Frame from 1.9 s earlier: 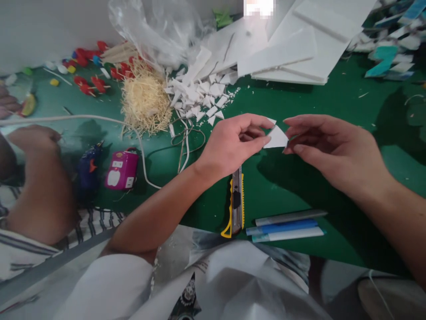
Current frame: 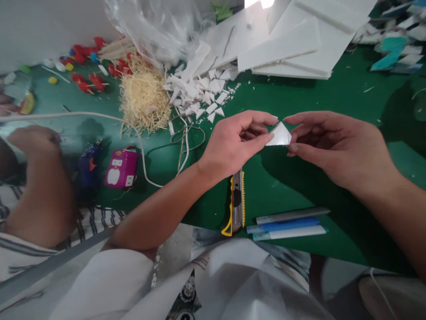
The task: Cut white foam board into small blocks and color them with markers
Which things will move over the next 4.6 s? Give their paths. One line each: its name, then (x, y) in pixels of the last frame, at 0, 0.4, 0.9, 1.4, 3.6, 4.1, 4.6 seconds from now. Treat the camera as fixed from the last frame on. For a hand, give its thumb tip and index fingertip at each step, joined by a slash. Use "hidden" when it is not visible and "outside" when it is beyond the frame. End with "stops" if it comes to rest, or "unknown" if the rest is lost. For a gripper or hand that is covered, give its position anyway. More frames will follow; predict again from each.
white pentagonal foam piece: (280, 135) (278, 130) (281, 169) stops
yellow utility knife: (236, 199) (236, 199) (236, 199) (236, 199) (231, 182) (214, 172) (195, 147)
left hand: (270, 136)/(276, 124) (266, 131)/(273, 121) (277, 145)/(282, 143) (287, 148)/(290, 149) (241, 199)/(220, 197) (208, 187)/(206, 180) (201, 159)/(196, 155)

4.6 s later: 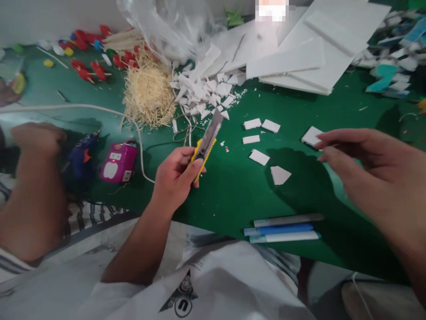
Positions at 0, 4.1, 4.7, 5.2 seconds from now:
yellow utility knife: (205, 148) (211, 156) stops
left hand: (207, 160)/(201, 155) (273, 231)/(260, 215) (275, 231)/(273, 220) (257, 231)/(253, 227)
right hand: (324, 153)/(320, 144) (289, 182)/(280, 168) (300, 166)/(288, 162) (302, 165)/(289, 162)

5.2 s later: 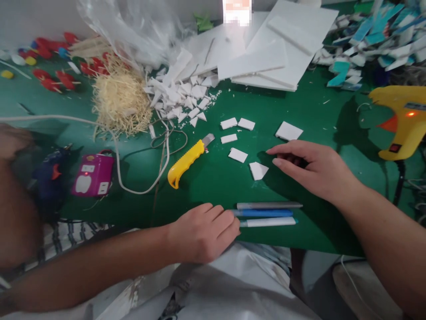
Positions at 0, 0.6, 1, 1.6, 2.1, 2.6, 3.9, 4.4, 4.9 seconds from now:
white pentagonal foam piece: (258, 171) (258, 171) (258, 171) (258, 171) (258, 171) (258, 171) (271, 150) (270, 143) (270, 143)
white marker with teal end: (266, 222) (286, 194) (280, 166) (271, 180) (273, 185) (313, 139) (290, 155) (321, 151) (283, 149)
left hand: (238, 228)/(235, 225) (243, 192)/(242, 190) (262, 167)/(259, 168) (262, 182)/(258, 179) (260, 187)/(259, 189) (237, 182)/(229, 192) (230, 164)/(235, 151) (232, 162)/(228, 159) (233, 161)/(229, 158)
right hand: (274, 159)/(264, 157) (303, 136)/(286, 146) (270, 167)/(264, 161) (264, 180)/(264, 176) (260, 188)/(272, 188) (303, 148)/(310, 102) (270, 158)/(268, 140) (285, 136)/(280, 135) (251, 144)/(262, 149)

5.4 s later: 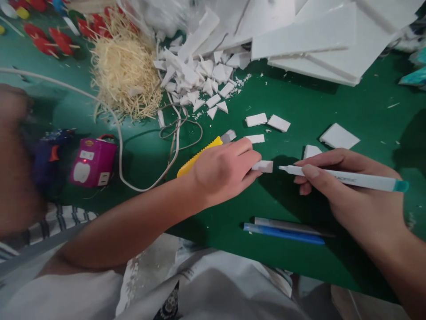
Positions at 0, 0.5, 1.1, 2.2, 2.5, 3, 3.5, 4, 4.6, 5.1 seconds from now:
white marker with teal end: (345, 178) (335, 175) (333, 176) (335, 182) (335, 180) (336, 182) (334, 183) (334, 180) (336, 185) (330, 177)
right hand: (295, 162)/(298, 169) (288, 158)/(292, 165) (289, 162)/(292, 170) (287, 167)/(290, 172) (287, 166)/(290, 170) (289, 166)/(292, 171) (286, 169)/(288, 173) (288, 165)/(289, 168) (289, 168)/(293, 175) (286, 162)/(288, 166)

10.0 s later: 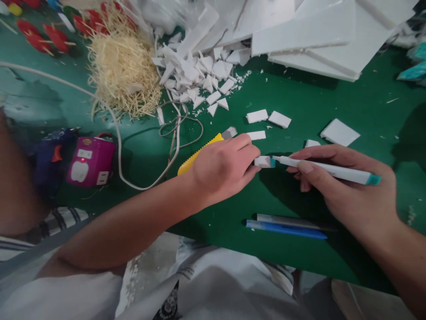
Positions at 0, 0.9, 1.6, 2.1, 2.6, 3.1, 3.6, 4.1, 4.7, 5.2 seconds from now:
white marker with teal end: (329, 170) (328, 170) (330, 178) (326, 173) (325, 173) (329, 178) (326, 176) (319, 170) (327, 172) (325, 172)
right hand: (289, 160)/(291, 161) (292, 159)/(292, 168) (287, 162)/(288, 169) (290, 162)/(290, 170) (289, 162)/(288, 166) (287, 164)/(286, 169) (288, 164)/(287, 169) (287, 163)/(285, 165) stops

